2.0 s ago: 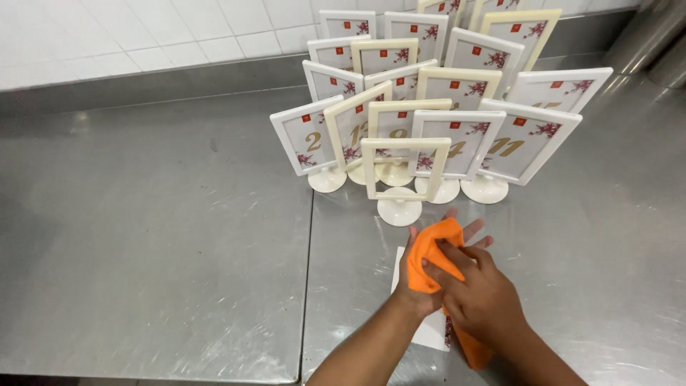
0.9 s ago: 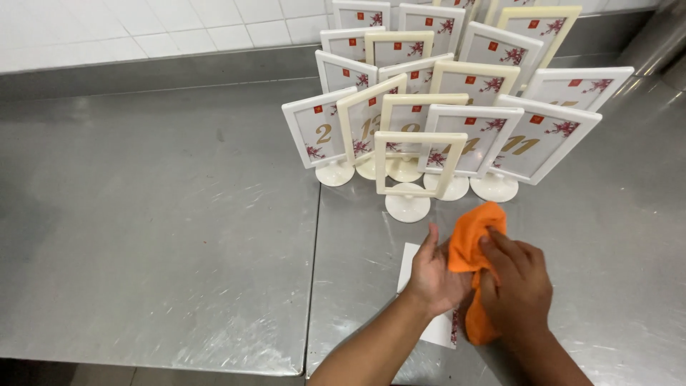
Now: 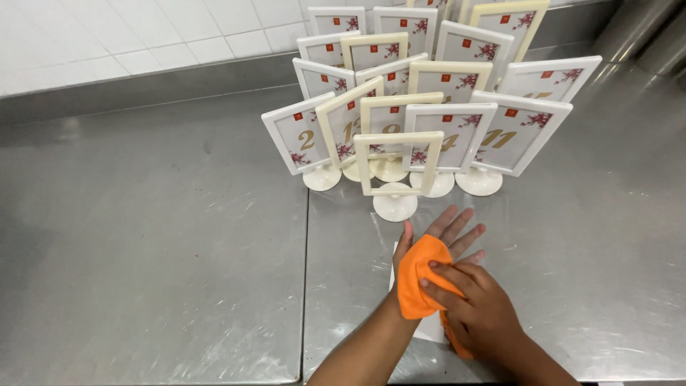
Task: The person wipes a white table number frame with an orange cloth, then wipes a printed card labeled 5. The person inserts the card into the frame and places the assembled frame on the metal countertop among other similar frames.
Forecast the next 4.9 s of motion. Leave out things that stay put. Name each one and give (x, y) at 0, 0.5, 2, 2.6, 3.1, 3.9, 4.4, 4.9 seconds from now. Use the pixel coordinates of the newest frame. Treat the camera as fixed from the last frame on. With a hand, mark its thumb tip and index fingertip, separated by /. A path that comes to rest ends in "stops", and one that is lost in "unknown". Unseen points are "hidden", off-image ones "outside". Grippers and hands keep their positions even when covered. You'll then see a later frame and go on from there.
orange cloth: (426, 279) (422, 293) (438, 252) (419, 270) (428, 278) (461, 263) (468, 255) (500, 242)
clear plastic sheet: (442, 247) (434, 236) (443, 250) (440, 242) (442, 242) (439, 230) (445, 250) (451, 257)
left hand: (407, 219)/(456, 206) (398, 215)/(447, 200) (411, 222)/(472, 216) (401, 215)/(455, 202) (406, 215)/(456, 205) (399, 213)/(450, 204) (415, 217)/(463, 210) (426, 221)/(471, 215)
right hand: (451, 298)/(424, 284) (448, 311)/(423, 299) (470, 268)/(448, 249) (450, 280)/(425, 270) (458, 291)/(430, 282) (488, 284)/(469, 259) (492, 276)/(473, 248) (529, 250)/(506, 226)

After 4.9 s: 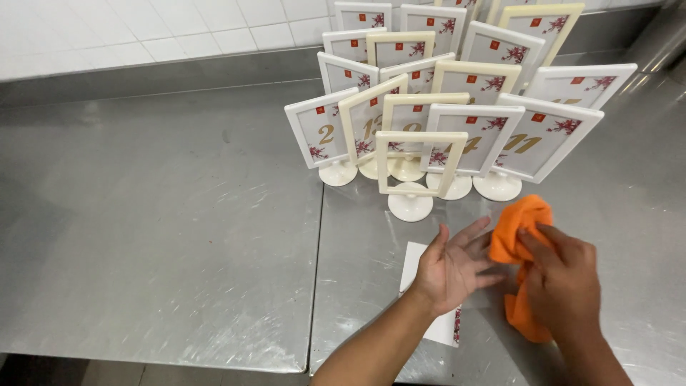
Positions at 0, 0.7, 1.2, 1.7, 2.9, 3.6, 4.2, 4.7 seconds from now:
orange cloth: (520, 249) (573, 281) (573, 281) (559, 272) (472, 266) (446, 268) (471, 266) (464, 272)
clear plastic sheet: (466, 261) (468, 258) (457, 248) (459, 256) (458, 259) (459, 257) (456, 257) (451, 251)
left hand: (443, 223)/(489, 219) (468, 239)/(488, 214) (421, 217)/(471, 205) (425, 216)/(480, 215) (437, 222)/(489, 216) (427, 216)/(483, 219) (426, 217)/(478, 209) (417, 214)/(468, 204)
right hand: (546, 259)/(524, 234) (443, 297)/(484, 236) (518, 257)/(509, 233) (522, 245)/(544, 225) (475, 279)/(479, 231) (464, 281)/(442, 262) (481, 274)/(470, 254) (475, 282)/(463, 261)

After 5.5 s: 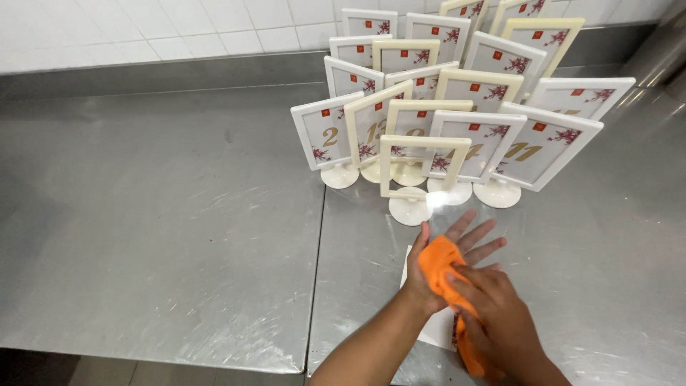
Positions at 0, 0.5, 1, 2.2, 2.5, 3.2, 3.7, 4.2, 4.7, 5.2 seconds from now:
orange cloth: (448, 283) (462, 272) (485, 256) (458, 266) (482, 262) (495, 263) (504, 246) (533, 262) (522, 259) (522, 259)
clear plastic sheet: (459, 244) (459, 257) (459, 260) (456, 244) (458, 252) (451, 253) (467, 261) (467, 252) (473, 252) (483, 254)
left hand: (426, 220)/(474, 212) (433, 224)/(480, 214) (428, 221)/(484, 223) (423, 215)/(469, 209) (424, 216)/(471, 211) (420, 214)/(468, 209) (464, 233)/(489, 226) (461, 233)/(476, 222) (440, 222)/(447, 215) (387, 184)/(386, 179)
right hand: (460, 303)/(449, 277) (468, 291)/(461, 262) (486, 263)/(482, 239) (473, 298)/(457, 275) (491, 280)/(480, 261) (505, 279)/(495, 257) (507, 258)/(502, 239) (512, 270)/(513, 262) (503, 269)/(499, 266) (515, 264)/(510, 261)

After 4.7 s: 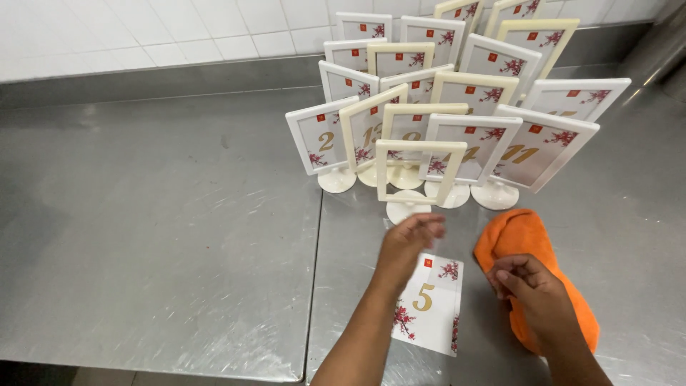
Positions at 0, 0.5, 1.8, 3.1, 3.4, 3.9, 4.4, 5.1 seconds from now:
clear plastic sheet: (472, 257) (481, 259) (478, 208) (453, 215) (443, 216) (451, 197) (441, 197) (419, 171)
cream table number frame without card: (418, 173) (418, 172) (433, 216) (438, 218) (438, 217) (452, 197) (441, 197) (419, 171)
left hand: (437, 228)/(444, 220) (384, 189)/(383, 184) (377, 213)/(384, 205) (384, 217)/(390, 212) (384, 217)/(390, 212) (407, 206)/(409, 202) (405, 212)/(407, 208) (388, 203)/(377, 184)
right hand: (502, 275)/(498, 272) (514, 270)/(509, 266) (533, 201)/(538, 199) (508, 218)/(574, 171) (509, 213)/(514, 193) (463, 208)/(467, 204) (453, 215)/(455, 209) (444, 198)/(449, 194)

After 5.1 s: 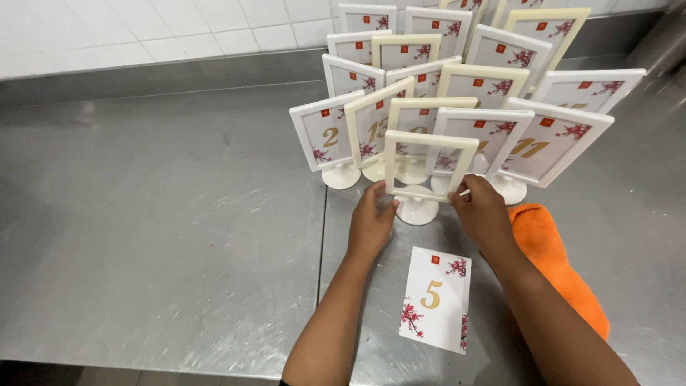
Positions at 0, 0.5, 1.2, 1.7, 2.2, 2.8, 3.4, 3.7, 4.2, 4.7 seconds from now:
orange cloth: (552, 268) (552, 268) (552, 268) (552, 268) (535, 274) (468, 257) (477, 262) (451, 288) (454, 278) (461, 264)
printed card labeled 5: (435, 299) (441, 303) (453, 296) (459, 270) (440, 243) (461, 268) (454, 263) (446, 257) (458, 264) (467, 275)
left hand: (396, 201)/(384, 182) (430, 293)/(419, 253) (434, 256)/(431, 244) (447, 260)/(489, 255) (423, 239)/(438, 229) (415, 227)/(471, 236) (422, 229)/(467, 226) (410, 228)/(467, 235) (409, 226)/(480, 237) (422, 232)/(473, 246)
right hand: (453, 196)/(458, 191) (459, 299)/(465, 261) (472, 259)/(473, 260) (500, 236)/(492, 220) (529, 270)/(521, 239) (457, 278)/(449, 252) (478, 277)/(465, 258) (445, 303)/(428, 291) (457, 295)/(430, 277) (466, 278)/(450, 261)

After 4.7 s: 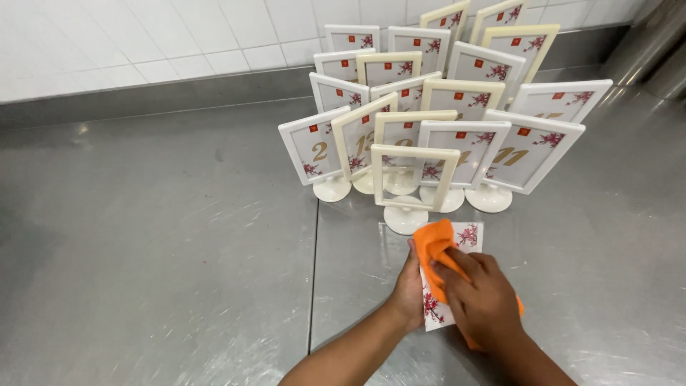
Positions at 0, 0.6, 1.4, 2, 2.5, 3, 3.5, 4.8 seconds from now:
orange cloth: (446, 266) (468, 254) (434, 297) (457, 260) (473, 253) (510, 264) (546, 296) (521, 266)
printed card labeled 5: (451, 276) (445, 270) (434, 260) (438, 266) (444, 268) (434, 260) (444, 255) (428, 254)
left hand: (409, 237)/(459, 249) (419, 240)/(457, 240) (397, 233)/(456, 236) (399, 234)/(453, 228) (413, 236)/(459, 236) (394, 229)/(449, 223) (405, 231)/(437, 225) (401, 234)/(441, 218)
right hand: (454, 281)/(437, 265) (467, 272)/(452, 257) (441, 316)/(416, 300) (465, 277)/(448, 259) (476, 273)/(461, 249) (514, 270)/(497, 253) (465, 291)/(472, 281) (534, 276)/(512, 249)

